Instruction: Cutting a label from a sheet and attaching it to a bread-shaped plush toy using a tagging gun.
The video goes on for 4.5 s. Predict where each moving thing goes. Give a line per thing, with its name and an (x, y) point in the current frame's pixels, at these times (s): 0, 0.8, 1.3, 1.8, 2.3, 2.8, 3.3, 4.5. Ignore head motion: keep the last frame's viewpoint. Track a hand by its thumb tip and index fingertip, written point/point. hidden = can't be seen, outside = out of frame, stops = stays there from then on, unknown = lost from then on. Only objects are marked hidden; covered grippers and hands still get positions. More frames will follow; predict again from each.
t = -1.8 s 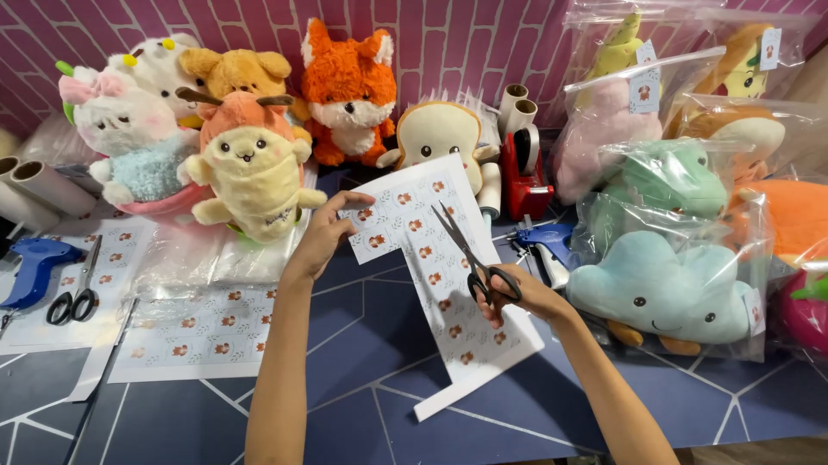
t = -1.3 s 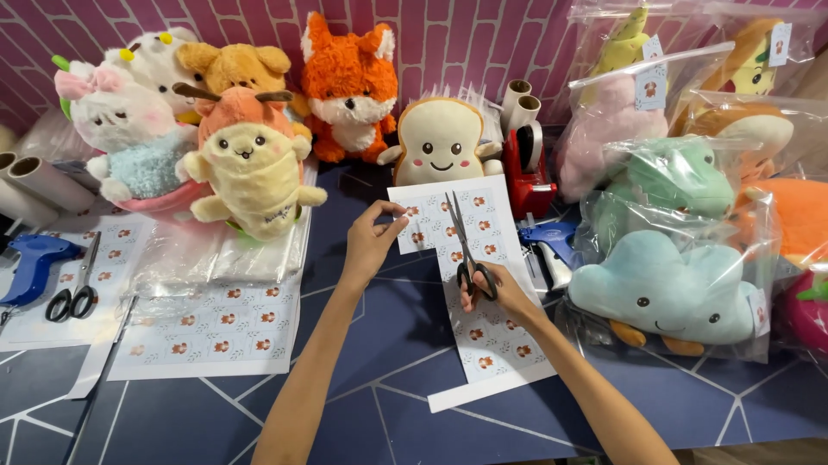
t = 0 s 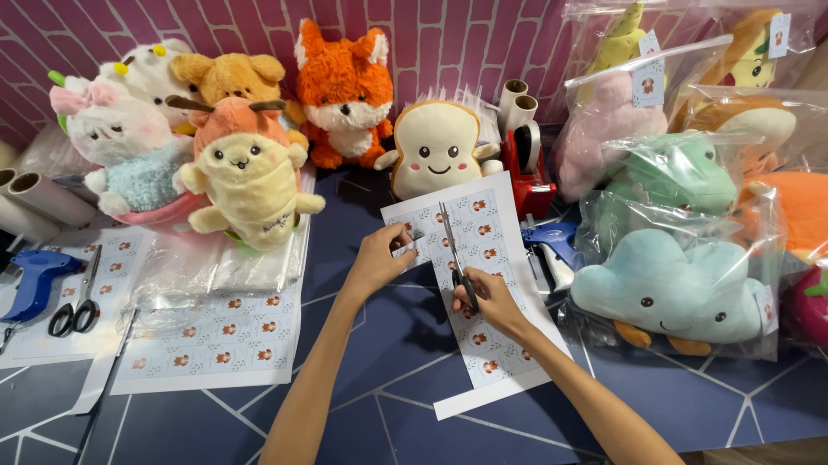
patterned label sheet with cut-out edge: (484, 274) (462, 261) (472, 258) (480, 257) (484, 254) stops
black-handled scissors: (457, 265) (437, 299) (444, 282) (447, 280) (449, 277) stops
left hand: (413, 254)/(406, 249) (387, 221)/(376, 235) (407, 230)/(396, 239) (418, 234)/(402, 243) (420, 234)/(404, 245) (421, 239)/(407, 247) (428, 235)/(412, 246) (431, 237)/(414, 248)
right hand: (446, 288)/(456, 297) (441, 315)/(450, 331) (447, 293)/(450, 315) (449, 298)/(447, 313) (449, 301)/(448, 308) stops

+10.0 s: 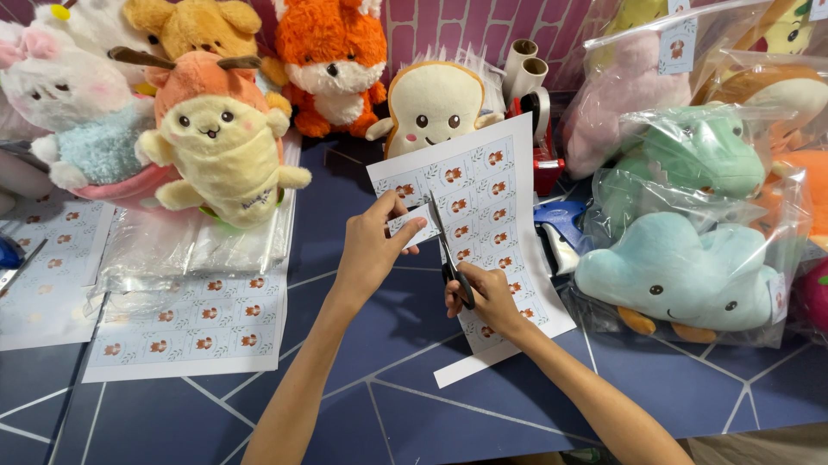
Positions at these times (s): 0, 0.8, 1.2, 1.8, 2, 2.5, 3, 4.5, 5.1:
patterned label sheet with cut-out edge: (484, 239) (483, 238) (484, 238) (485, 239) (484, 237) (484, 237) (476, 256) stops
black-handled scissors: (449, 256) (451, 254) (451, 254) (451, 255) (450, 254) (449, 253) (451, 256) (495, 223) (504, 221)
small cut-out label: (411, 226) (413, 225) (414, 225) (413, 226) (413, 224) (413, 224) (412, 221) (393, 265) (396, 265)
left hand: (426, 220)/(408, 229) (427, 217)/(410, 227) (426, 218)/(409, 226) (424, 217)/(407, 226) (424, 217)/(408, 224) (425, 216)/(408, 223) (425, 214)/(409, 221) (389, 266)/(383, 244) (395, 259)/(388, 247)
right hand: (440, 283)/(448, 295) (441, 280)/(449, 295) (443, 279)/(450, 294) (441, 281)/(451, 295) (443, 279)/(452, 296) (443, 278)/(453, 297) (441, 283)/(451, 291) (493, 242)/(496, 244) (502, 235)/(511, 233)

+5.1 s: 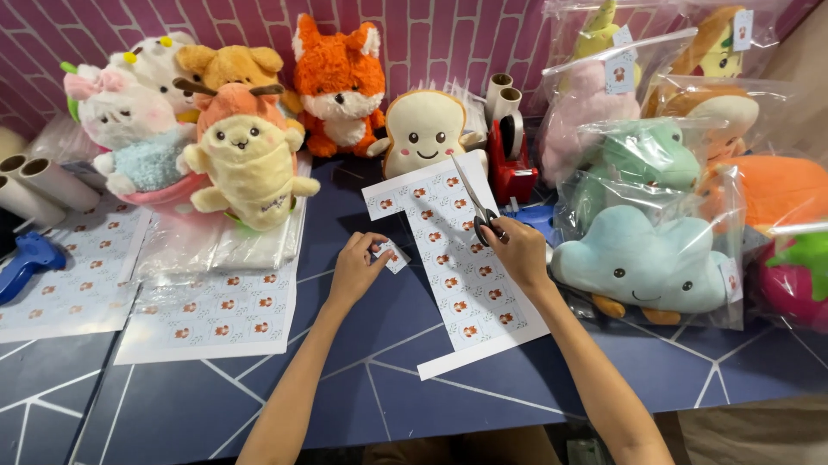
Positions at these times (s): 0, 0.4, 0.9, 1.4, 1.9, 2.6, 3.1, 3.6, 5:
patterned label sheet with cut-out edge: (466, 261) (466, 261) (452, 266) (428, 268) (431, 267) (438, 252) (429, 248) (427, 254) (337, 270)
black-handled scissors: (481, 212) (493, 210) (520, 231) (501, 268) (505, 253) stops
left hand: (391, 252)/(385, 242) (408, 253)/(402, 244) (422, 250)/(400, 233) (395, 258)/(384, 245) (395, 253)/(386, 239) (401, 235)/(394, 221) (388, 235)/(384, 221) (291, 255)/(284, 238) (268, 233)/(263, 229)
right hand: (483, 229)/(491, 227) (492, 226)/(501, 226) (523, 253)/(532, 254) (509, 287)/(520, 295) (509, 266)/(520, 267) (477, 220)/(476, 212) (467, 228)/(463, 212) (455, 229)/(454, 209) (359, 229)/(364, 215)

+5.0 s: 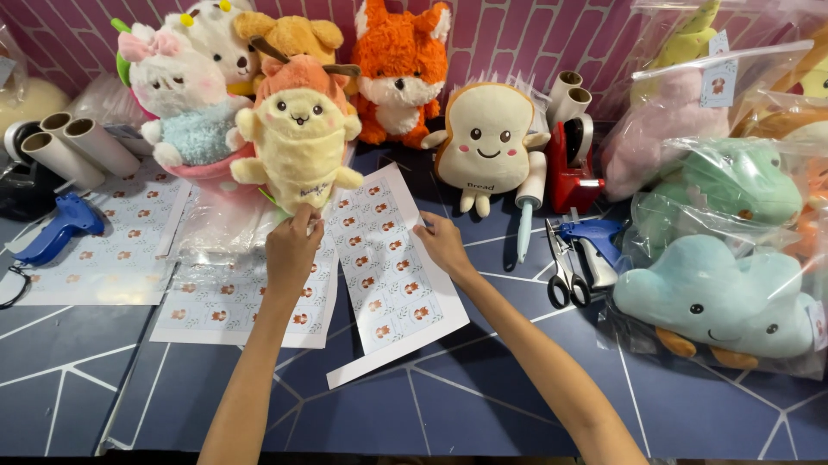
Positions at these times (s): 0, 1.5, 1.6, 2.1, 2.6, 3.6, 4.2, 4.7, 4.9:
patterned label sheet with cut-out edge: (384, 267) (353, 258) (360, 261) stops
small cut-out label: hidden hidden (429, 247) (429, 247) (429, 247) (429, 247) (443, 251) (484, 246) (478, 239)
stack of clear plastic bags: (287, 226) (293, 226) (293, 226) (312, 228) (313, 230) (315, 231) (302, 234) stops
left hand: (318, 222)/(314, 218) (323, 223)/(317, 216) (325, 223)/(320, 209) (303, 203)/(264, 181) (311, 205)/(277, 194) (330, 198)/(283, 195) (401, 226)/(385, 216) (465, 240)/(463, 235) (460, 234)/(455, 229)
right hand: (411, 226)/(415, 212) (393, 207)/(396, 208) (399, 200)/(406, 186) (341, 162)/(349, 123) (344, 140)/(331, 119) (396, 164)/(377, 140) (442, 263)/(443, 236) (485, 249)/(484, 233) (511, 242)/(522, 226)

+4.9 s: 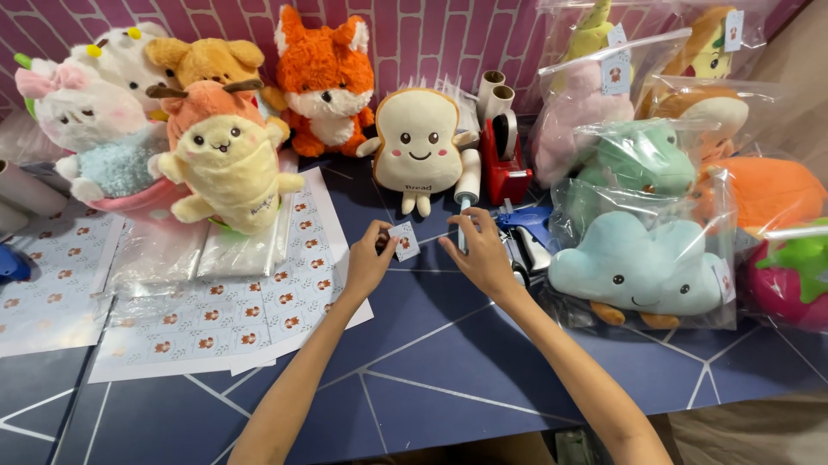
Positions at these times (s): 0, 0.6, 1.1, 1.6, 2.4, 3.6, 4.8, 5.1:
small cut-out label: (404, 240) (403, 240) (403, 240) (404, 240) (399, 245) (396, 232) (391, 221) (394, 215)
blue tagging gun: (529, 222) (529, 222) (531, 218) (522, 206) (453, 274) (460, 239) (436, 247) (435, 251)
left hand: (396, 237)/(392, 232) (395, 236)/(392, 230) (395, 237)/(392, 231) (395, 236)/(392, 231) (391, 237)/(390, 233) (385, 226)/(386, 226) (383, 217)/(385, 220) (391, 211)/(389, 210)
right hand: (442, 239)/(451, 222) (498, 227)/(503, 220) (530, 235)/(531, 234) (521, 226)/(544, 194) (453, 300)/(464, 268) (424, 250)/(441, 230) (413, 248)/(415, 232) (418, 250)/(417, 230)

